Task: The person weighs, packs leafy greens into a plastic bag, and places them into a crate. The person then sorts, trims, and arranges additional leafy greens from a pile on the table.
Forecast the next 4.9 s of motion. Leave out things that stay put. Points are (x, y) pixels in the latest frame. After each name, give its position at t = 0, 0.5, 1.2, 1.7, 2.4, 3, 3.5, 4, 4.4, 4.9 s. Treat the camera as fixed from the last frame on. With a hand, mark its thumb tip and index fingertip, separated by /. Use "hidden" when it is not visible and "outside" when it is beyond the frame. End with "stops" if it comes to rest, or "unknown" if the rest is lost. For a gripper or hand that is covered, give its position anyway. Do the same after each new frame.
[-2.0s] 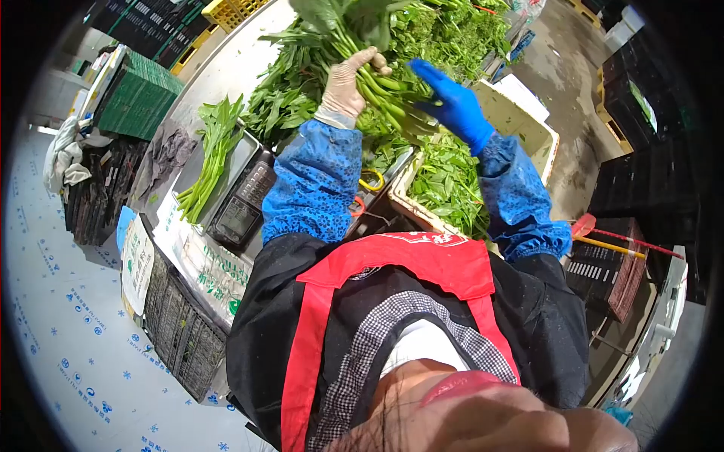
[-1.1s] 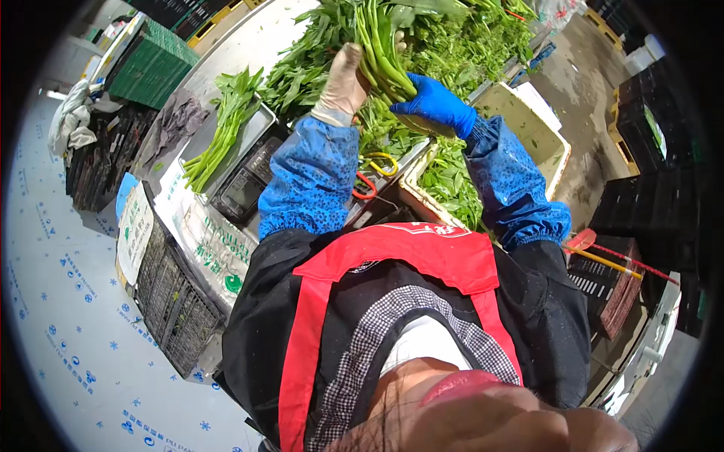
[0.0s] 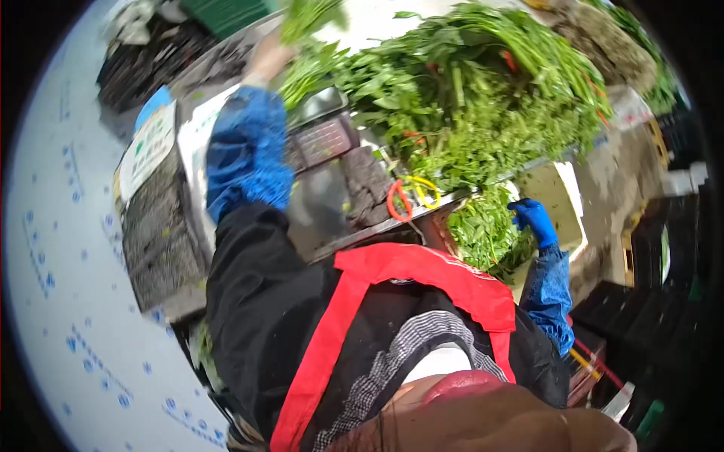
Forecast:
bunch of water spinach: (296, 28) (300, 78) (297, 86) stops
bunch of water spinach: hidden (555, 60) (550, 39) (569, 52) (536, 117) (540, 142) (544, 155) (488, 136) (436, 132) (403, 138)
left hand: (303, 47)/(294, 33) (292, 101)/(277, 73) (451, 75)/(460, 48) (531, 81)/(532, 64) (534, 118)/(545, 122) (540, 134)/(552, 142) (545, 138)/(556, 148) (478, 92)/(487, 97) (419, 98)/(426, 99) (389, 117)/(387, 129)
right hand: (514, 202)/(509, 206) (580, 106)/(581, 99) (565, 63)/(569, 60) (581, 99)/(589, 88) (528, 190)/(543, 174) (555, 199)/(552, 192) (538, 225)/(553, 210) (522, 269)/(533, 260) (484, 246)/(498, 229) (524, 323)/(537, 310)

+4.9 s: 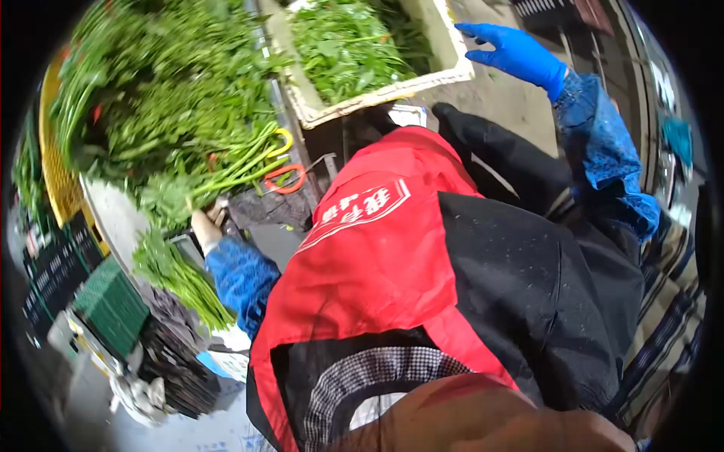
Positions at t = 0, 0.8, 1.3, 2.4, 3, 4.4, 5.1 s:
left hand: (190, 201)/(205, 194) (205, 222)/(208, 220) (225, 216)/(227, 210) (237, 204)/(237, 196) (349, 139)/(336, 118) (384, 204)/(378, 204) (330, 246)/(311, 247)
right hand: (470, 58)/(456, 28) (523, 161)/(513, 150) (511, 195)/(499, 189) (467, 90)/(431, 73) (457, 86)/(456, 85) (478, 131)/(468, 121) (390, 131)/(368, 155)

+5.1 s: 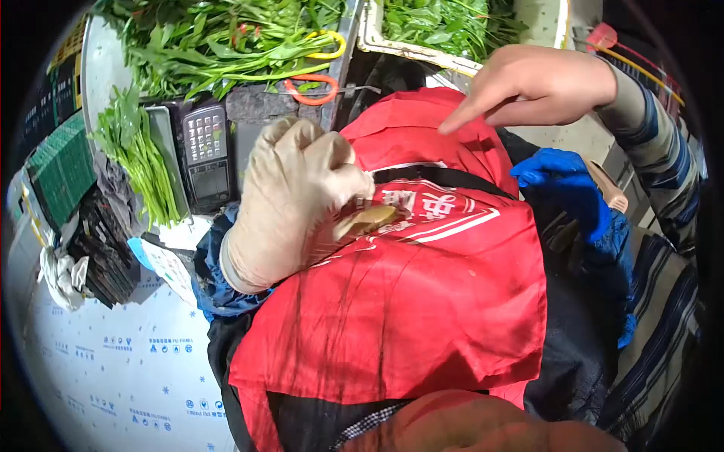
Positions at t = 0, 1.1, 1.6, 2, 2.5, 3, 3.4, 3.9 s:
left hand: (375, 209)/(352, 199) (369, 178)/(369, 157) (384, 171)/(382, 146) (388, 181)/(384, 164) (391, 183)/(383, 175) (390, 187)/(386, 172) (384, 183)/(387, 158) (277, 191)/(279, 183)
right hand: (508, 123)/(472, 129) (439, 157)/(412, 147) (447, 147)/(415, 134) (440, 149)/(413, 138) (424, 167)/(405, 157) (429, 170)/(410, 160) (464, 136)/(462, 130) (587, 160)/(587, 168)

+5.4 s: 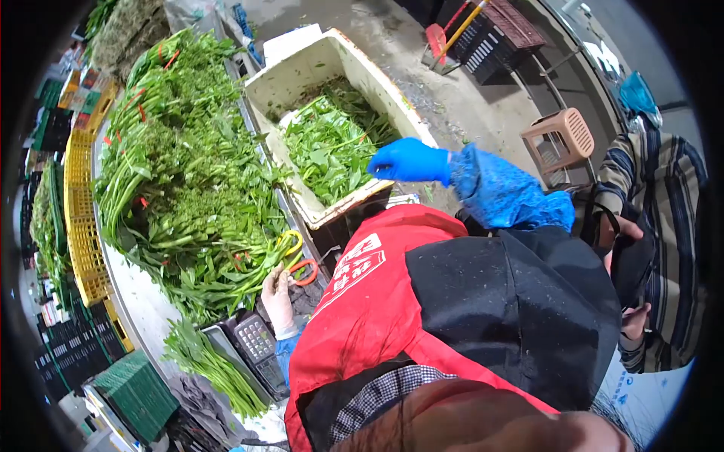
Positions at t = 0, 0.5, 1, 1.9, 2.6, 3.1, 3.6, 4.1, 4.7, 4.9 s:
bunch of water spinach: (235, 288) (235, 288) (235, 288) (235, 288) (235, 288) (235, 288) (226, 305) (231, 297) (197, 282) (193, 267)
left hand: (284, 276)/(282, 268) (279, 262)/(277, 255) (283, 263)/(283, 256) (290, 264)/(289, 256) (279, 289)/(275, 282) (305, 316)/(301, 310) (311, 319)/(308, 314) (294, 325)/(294, 317) (189, 270)/(183, 254) (184, 252)/(178, 239)
right hand: (380, 175)/(374, 168) (398, 141)/(391, 129) (508, 78)/(495, 55) (473, 98)/(457, 80) (276, 188)/(268, 189) (237, 259)/(233, 258) (269, 295)/(241, 283) (250, 284)/(240, 284) (220, 251)/(214, 247) (216, 210)/(215, 213)

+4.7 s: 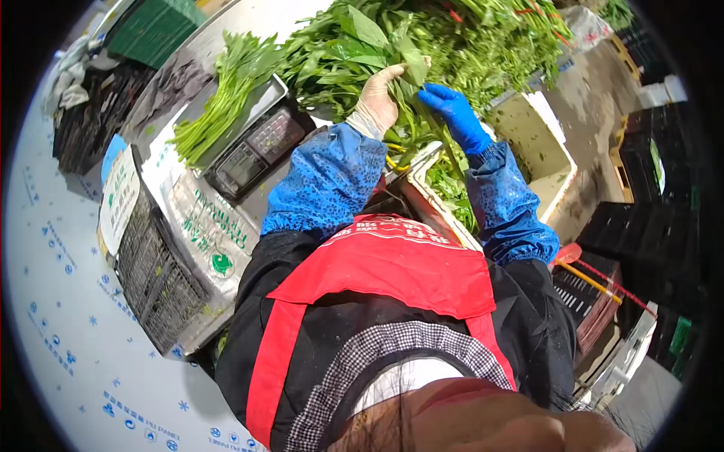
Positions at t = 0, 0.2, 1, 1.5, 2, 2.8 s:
bunch of water spinach: (382, 73) (398, 70) (378, 60) (403, 68) (395, 62) (399, 71)
left hand: (398, 65)/(411, 57) (414, 59)/(426, 53) (375, 36)/(384, 32) (391, 41)/(405, 37) (386, 35)/(403, 31) (392, 46)/(407, 42)
right hand: (420, 100)/(414, 90) (462, 97)/(451, 92) (464, 135)/(464, 130) (454, 114)/(452, 106) (486, 112)/(499, 91) (456, 120)/(468, 98)

